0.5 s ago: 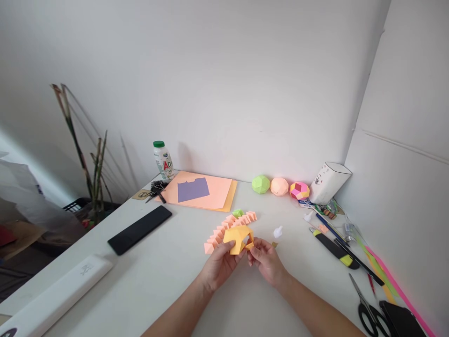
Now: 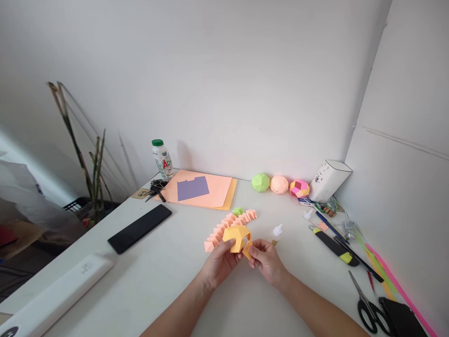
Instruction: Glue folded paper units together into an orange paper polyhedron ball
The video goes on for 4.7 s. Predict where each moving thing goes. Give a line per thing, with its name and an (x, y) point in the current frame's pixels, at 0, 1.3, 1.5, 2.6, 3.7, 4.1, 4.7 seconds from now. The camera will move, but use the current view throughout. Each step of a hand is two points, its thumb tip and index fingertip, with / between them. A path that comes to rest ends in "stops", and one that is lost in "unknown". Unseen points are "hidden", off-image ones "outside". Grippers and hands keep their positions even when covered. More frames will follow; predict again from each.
partly built orange paper polyhedron ball: (236, 235) (236, 236) (235, 237) (236, 241) (235, 243) (235, 247) (234, 247)
folded orange paper unit: (247, 250) (246, 252) (246, 252) (246, 255) (243, 255) (240, 260) (236, 261)
left hand: (235, 239)/(241, 238) (236, 239)/(244, 239) (238, 240)/(244, 240) (244, 249)/(245, 245) (241, 248)/(241, 240) (240, 252)/(239, 243) (236, 254)/(239, 248)
right hand: (250, 246)/(252, 251) (248, 249)/(251, 254) (248, 248)/(251, 254) (247, 249)/(248, 255) (277, 249)/(292, 255) (271, 238)/(272, 229) (280, 241)/(277, 230)

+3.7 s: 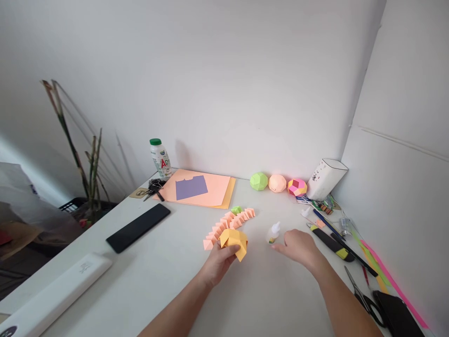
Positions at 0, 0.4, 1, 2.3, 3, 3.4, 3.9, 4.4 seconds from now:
glue bottle with yellow label: (273, 233) (271, 228) (272, 231) (265, 242) (267, 237) (265, 243) stops
folded orange paper unit: (241, 252) (239, 256) (235, 258) stops
left hand: (239, 245)/(240, 238) (239, 249)/(238, 241) (235, 251)/(238, 246) stops
right hand: (275, 246)/(290, 251) (269, 236)/(270, 227) (278, 238)/(275, 227) (272, 249)/(268, 238) (274, 242)/(269, 231) (273, 249)/(267, 238) stops

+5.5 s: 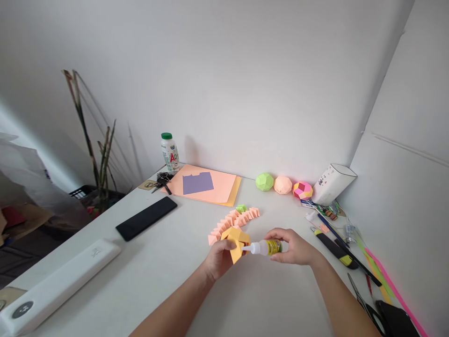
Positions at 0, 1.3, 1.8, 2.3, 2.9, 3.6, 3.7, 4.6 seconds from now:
partly built orange paper polyhedron ball: (236, 241) (235, 241) (223, 229) (225, 232) (221, 234) (224, 232) stops
glue bottle with yellow label: (269, 247) (272, 236) (274, 223) (275, 228) stops
folded orange paper unit: (236, 254) (235, 253) (222, 238) (226, 242) (229, 243) (230, 243) (231, 245) (231, 241)
folded orange paper unit: hidden hidden (241, 242) (241, 242) (241, 242) (243, 243) (249, 239) (254, 234)
left hand: (236, 247)/(241, 238) (235, 247)/(240, 238) (221, 232)/(225, 225) (224, 236)/(227, 228) (227, 233)/(228, 229) (228, 235)/(232, 230) stops
right hand: (274, 258)/(265, 243) (275, 245)/(271, 231) (268, 230)/(271, 221) (276, 246)/(281, 233) (248, 245)/(243, 242) (244, 249)/(243, 253) (247, 245)/(247, 249) (252, 241)/(252, 245)

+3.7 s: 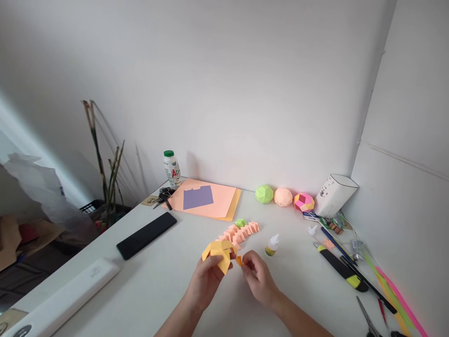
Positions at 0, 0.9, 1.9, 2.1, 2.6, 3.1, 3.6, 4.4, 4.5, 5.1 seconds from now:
partly built orange paper polyhedron ball: (218, 252) (220, 250) (221, 255) (221, 255) (226, 262) stops
folded orange paper unit: (224, 265) (225, 261) (227, 269) (226, 268) (232, 279) stops
folded orange paper unit: (239, 261) (241, 257) (245, 268) (243, 284) (245, 266) (243, 266) (242, 266) (240, 269) stops
left hand: (222, 255)/(227, 246) (221, 251)/(225, 245) (226, 261)/(230, 255) (225, 260)/(230, 255) (232, 270)/(239, 263) (232, 270)/(239, 263) (232, 270)/(239, 262) (232, 269)/(235, 263) stops
right hand: (243, 264)/(244, 268) (247, 260)/(247, 265) (248, 259)/(247, 270) (245, 274)/(247, 280) (249, 257)/(247, 266) (247, 258)/(247, 267) (248, 257)/(247, 268) (245, 260)/(246, 272) stops

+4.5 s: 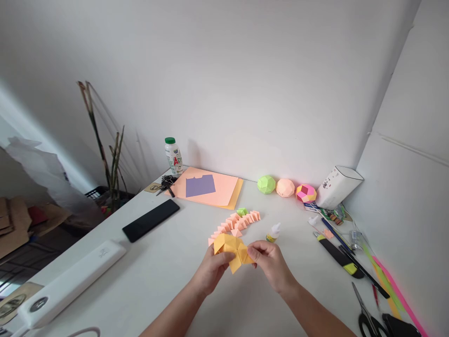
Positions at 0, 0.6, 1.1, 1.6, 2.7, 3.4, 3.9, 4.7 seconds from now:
left hand: (235, 254)/(236, 250) (234, 253)/(235, 249) (239, 254)/(239, 248) (239, 255)/(237, 249) (241, 258)/(240, 253) (245, 259)/(242, 255) (240, 255)/(243, 250) (236, 256)/(237, 253)
right hand: (248, 246)/(247, 256) (248, 248)/(246, 257) (249, 247)/(247, 256) (248, 249)/(247, 258) (246, 251)/(248, 262) (246, 252)/(249, 263) (248, 249)/(251, 261) (279, 230)/(281, 242)

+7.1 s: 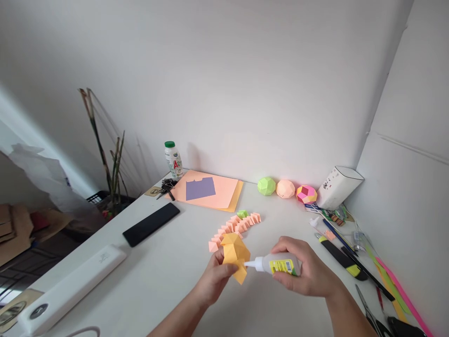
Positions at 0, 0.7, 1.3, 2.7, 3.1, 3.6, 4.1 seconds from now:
glue bottle with yellow label: (278, 265) (276, 260) (270, 251) stops
left hand: (239, 268)/(241, 267) (236, 266)/(237, 266) (236, 268)/(238, 267) (232, 263)/(233, 262) (232, 263)/(234, 261) stops
right hand: (277, 273)/(275, 261) (276, 265)/(274, 255) (271, 255)/(266, 245) (274, 251)/(267, 244) (270, 254)/(265, 243) (270, 257)/(265, 244) (270, 258)/(265, 245)

